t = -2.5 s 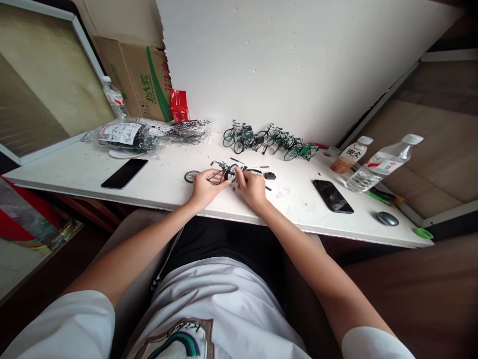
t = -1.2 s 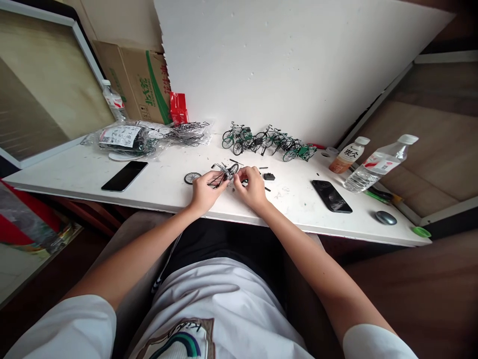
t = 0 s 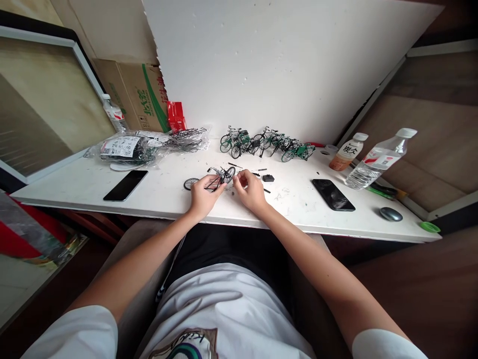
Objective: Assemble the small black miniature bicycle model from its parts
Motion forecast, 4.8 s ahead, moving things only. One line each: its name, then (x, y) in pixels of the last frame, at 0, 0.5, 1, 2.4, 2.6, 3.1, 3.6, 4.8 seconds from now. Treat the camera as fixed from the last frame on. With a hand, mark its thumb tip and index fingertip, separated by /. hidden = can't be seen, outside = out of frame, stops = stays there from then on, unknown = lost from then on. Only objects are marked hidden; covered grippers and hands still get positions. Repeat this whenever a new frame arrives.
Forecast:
partly assembled black miniature bicycle: (221, 177) (222, 177) (222, 178) (221, 177) (221, 177) (221, 178) (233, 183) (227, 188)
left hand: (227, 184)/(221, 179) (227, 183)/(221, 180) (226, 183)/(220, 180) (225, 182)/(219, 179) (225, 182)/(220, 179) (226, 183)/(221, 179) (227, 193)/(234, 181) (232, 186)/(225, 179)
right hand: (234, 176)/(237, 183) (232, 178)/(233, 190) (239, 173)/(237, 173) (231, 179)/(235, 181) (231, 178)/(234, 182) (231, 177)/(233, 183) (237, 173)/(235, 178) (232, 178)/(230, 180)

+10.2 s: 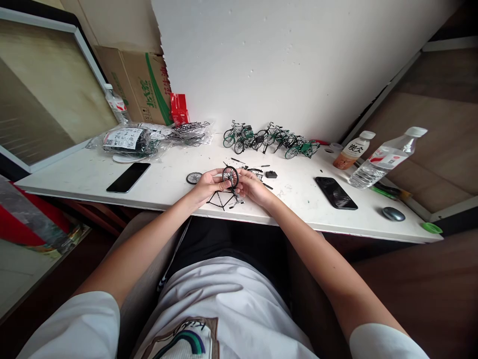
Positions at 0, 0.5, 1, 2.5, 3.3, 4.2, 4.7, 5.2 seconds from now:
partly assembled black miniature bicycle: (227, 188) (227, 189) (228, 189) (228, 190) (229, 192) (229, 192) (225, 185) (215, 173)
left hand: (233, 183)/(231, 172) (234, 185)/(233, 173) (234, 185)/(234, 174) (234, 185)/(231, 173) (235, 188)/(233, 175) (235, 189)/(233, 174) (231, 180)/(229, 178) (220, 165)/(220, 164)
right hand: (234, 177)/(236, 179) (233, 175)/(236, 181) (233, 173)/(236, 182) (231, 182)/(234, 182) (231, 175)/(237, 187) (229, 178)/(237, 188) (245, 162)/(244, 175) (227, 179)/(234, 165)

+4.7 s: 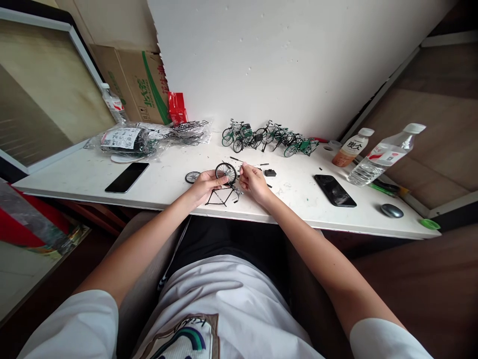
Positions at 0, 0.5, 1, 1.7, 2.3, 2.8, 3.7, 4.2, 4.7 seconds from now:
partly assembled black miniature bicycle: (224, 183) (214, 171) (214, 171) (209, 170) (211, 175) (217, 180) (222, 184) stops
left hand: (230, 178)/(228, 176) (219, 163)/(218, 162) (219, 162)/(217, 162) (213, 160)/(209, 161) (215, 166)/(214, 165) (220, 172)/(218, 170) (225, 177)/(225, 174) stops
right hand: (244, 160)/(243, 174) (226, 178)/(233, 164) (234, 173)/(236, 156) (236, 182)/(231, 181) (235, 183)/(234, 183) (245, 167)/(244, 170) (234, 171)/(234, 170) (227, 181)/(227, 182) (225, 185)/(226, 184)

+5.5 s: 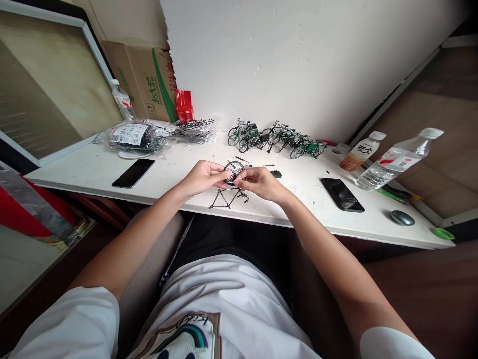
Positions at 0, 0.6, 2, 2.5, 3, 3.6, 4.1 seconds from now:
left hand: (238, 173)/(233, 178) (237, 174)/(234, 179) (237, 178)/(236, 179) (238, 178)/(236, 180) (236, 188)/(237, 178) (237, 183)/(238, 173) (237, 180)/(237, 170)
right hand: (235, 184)/(234, 184) (235, 185)/(235, 186) (235, 187)/(237, 188) (235, 187)/(237, 189) (237, 185)/(237, 186) (237, 175)/(240, 174) (239, 175)/(240, 170)

